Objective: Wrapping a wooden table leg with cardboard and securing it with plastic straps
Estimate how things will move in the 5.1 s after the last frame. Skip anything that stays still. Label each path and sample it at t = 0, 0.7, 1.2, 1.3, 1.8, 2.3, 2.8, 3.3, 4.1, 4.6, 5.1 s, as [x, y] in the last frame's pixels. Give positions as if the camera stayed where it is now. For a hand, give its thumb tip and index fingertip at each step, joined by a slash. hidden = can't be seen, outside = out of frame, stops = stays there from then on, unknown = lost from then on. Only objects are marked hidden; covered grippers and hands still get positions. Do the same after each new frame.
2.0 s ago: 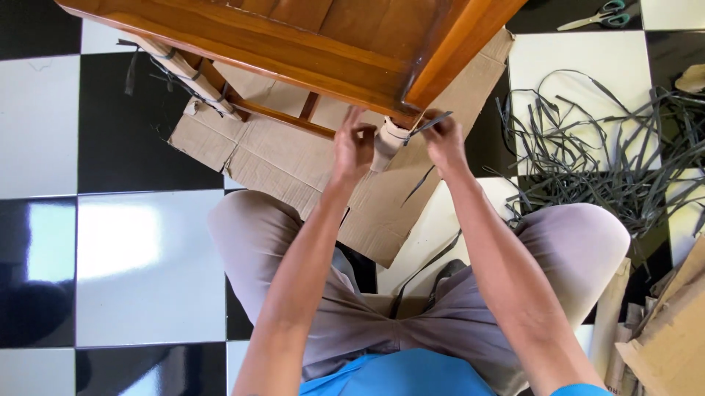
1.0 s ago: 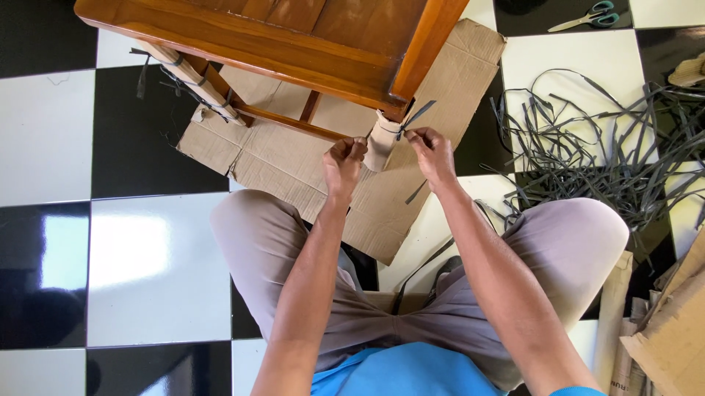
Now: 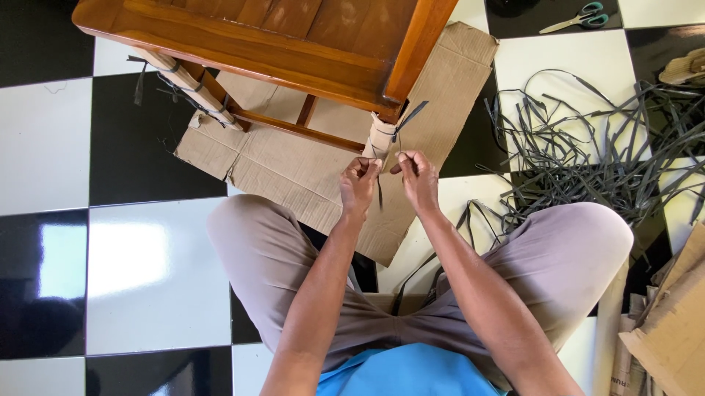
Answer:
dark plastic strap: [380, 167] [385, 161] [392, 169] [392, 169] [386, 162] [380, 156] [385, 156] stops
left hand: [380, 163]/[379, 168] [389, 166]/[388, 167] [389, 163]/[386, 163] [390, 165]/[388, 165] [393, 179]/[392, 173] [379, 164]/[377, 165] [378, 155]/[380, 160] [385, 167]/[390, 153] [384, 162]/[376, 168] [374, 167]/[374, 171] [369, 166]/[369, 171]
right hand: [399, 157]/[392, 158] [383, 183]/[384, 185] [411, 159]/[404, 154] [408, 156]/[404, 154] [387, 164]/[389, 161] [389, 167]/[383, 161] [392, 160]/[391, 164] [394, 162]/[394, 167] [410, 152]/[412, 151] [414, 134]/[411, 141] [420, 136]/[421, 144]

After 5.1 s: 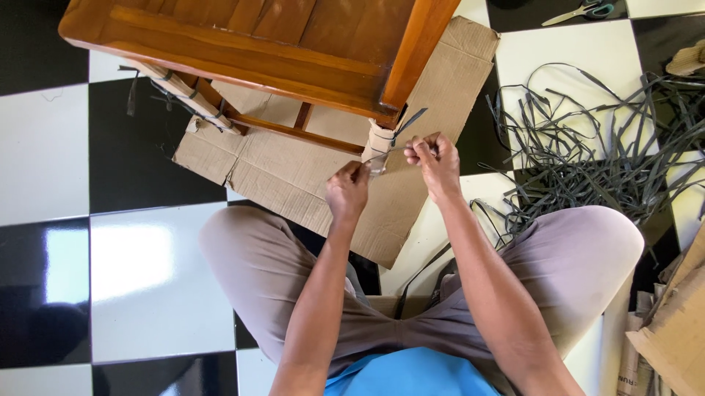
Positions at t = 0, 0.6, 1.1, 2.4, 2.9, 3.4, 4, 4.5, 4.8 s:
left hand: [365, 168]/[365, 172] [374, 166]/[378, 167] [358, 150]/[374, 156] [373, 155]/[379, 160] [376, 158]/[380, 156] [381, 163]/[381, 162] [378, 163]/[381, 162] stops
right hand: [416, 137]/[418, 145] [390, 162]/[386, 154] [384, 160]/[382, 162] [388, 161]/[388, 158] [387, 163]/[386, 158] [389, 163]/[387, 161] [396, 160]/[395, 156] [398, 153]/[396, 158] [402, 147]/[398, 152]

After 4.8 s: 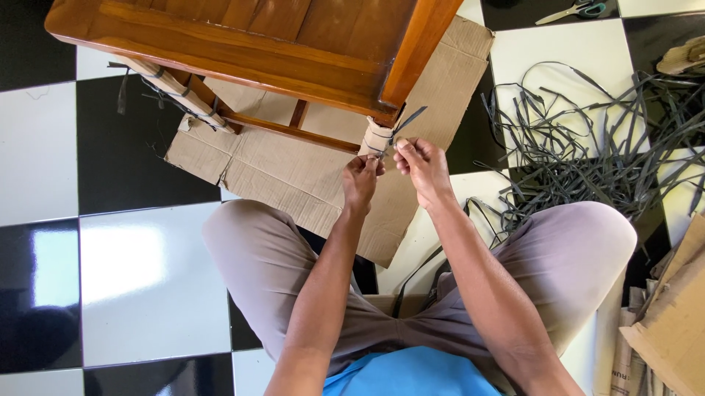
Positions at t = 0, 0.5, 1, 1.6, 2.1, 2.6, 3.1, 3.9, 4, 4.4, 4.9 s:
dark plastic strap: hidden hidden hidden hidden [480, 202] [480, 203] [430, 174] [413, 186] [413, 191] [406, 184] [464, 154]
left hand: [373, 160]/[378, 162] [379, 159]/[384, 163] [385, 158]/[388, 159] [424, 184]/[423, 188] [444, 218]/[439, 217] [442, 211]/[439, 211] [431, 180]/[434, 181] [412, 179]/[408, 183] [415, 180]/[410, 184] [393, 169]/[392, 177] [330, 151]/[333, 148]
right hand: [400, 144]/[396, 149] [403, 132]/[399, 141] [434, 120]/[427, 123] [453, 165]/[449, 166] [479, 206]/[484, 204] [479, 205]/[477, 198] [432, 201]/[433, 197] [419, 206]/[418, 197] [419, 197]/[417, 189] [416, 190]/[415, 199] [468, 152]/[464, 157]

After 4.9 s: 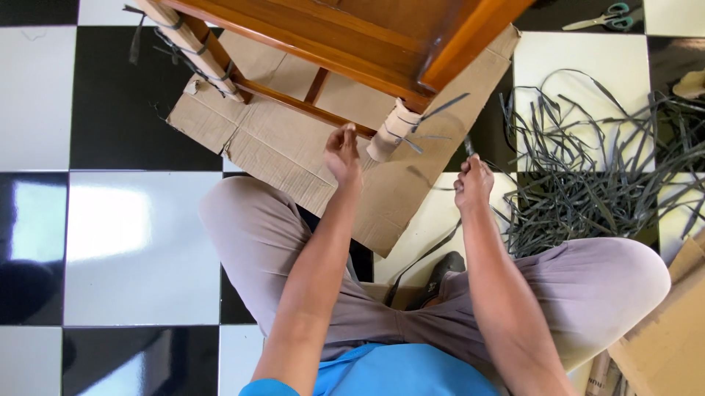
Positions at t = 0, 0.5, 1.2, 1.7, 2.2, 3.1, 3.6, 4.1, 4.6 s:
dark plastic strap: [471, 157] [390, 119] [382, 151] [385, 161] [393, 173] [395, 177] [391, 171] stops
left hand: [334, 138]/[338, 136] [385, 108]/[390, 105] [373, 141]/[372, 138] [384, 169]/[381, 173] [393, 169]/[388, 173] [394, 172]/[389, 174] [391, 178]/[390, 170] [388, 174]/[387, 177] [376, 159]/[382, 166]
right hand: [475, 156]/[471, 160] [424, 106]/[424, 102] [421, 150]/[419, 143] [405, 176]/[406, 173] [395, 196]/[395, 194] [407, 178]/[406, 172] [405, 185]/[394, 169] [403, 180]/[394, 176] [398, 174]/[397, 177]

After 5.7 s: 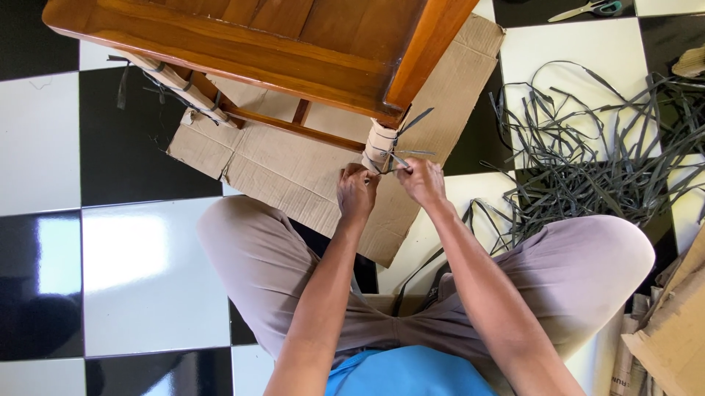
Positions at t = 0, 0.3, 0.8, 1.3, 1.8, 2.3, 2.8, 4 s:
left hand: [381, 177]/[377, 179] [372, 174]/[367, 175] [364, 166]/[364, 170] [366, 173]/[371, 169] [374, 180]/[379, 178] [370, 174]/[377, 170] [370, 179]/[370, 170] [387, 183]/[388, 179]
right hand: [400, 173]/[399, 169] [410, 163]/[407, 161] [415, 159]/[417, 159] [405, 172]/[400, 166] [396, 168]/[394, 174] [404, 167]/[402, 166] [405, 168]/[402, 170] [387, 172]/[387, 172]

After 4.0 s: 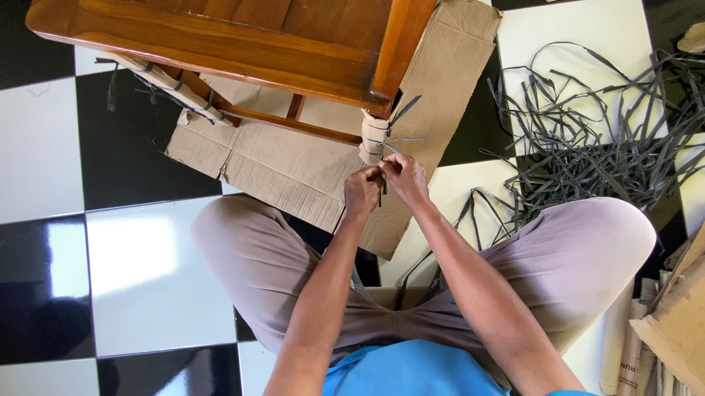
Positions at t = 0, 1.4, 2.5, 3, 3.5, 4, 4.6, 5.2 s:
dark plastic strap: [380, 173] [376, 164] [372, 162] [376, 160] [376, 161] [378, 159] [378, 157] [380, 153]
left hand: [383, 176]/[383, 172] [369, 160]/[373, 162] [376, 168]/[371, 158] [377, 165]/[376, 161] [375, 163]/[374, 164] [379, 164]/[378, 163] [382, 164]/[380, 166] [390, 168]/[388, 169]
right hand: [381, 164]/[382, 165] [382, 163]/[381, 163] [380, 165]/[375, 161] [381, 164]/[377, 161] [386, 157]/[384, 162] [386, 152]/[381, 156] [382, 149]/[379, 154] [423, 139]/[407, 146]

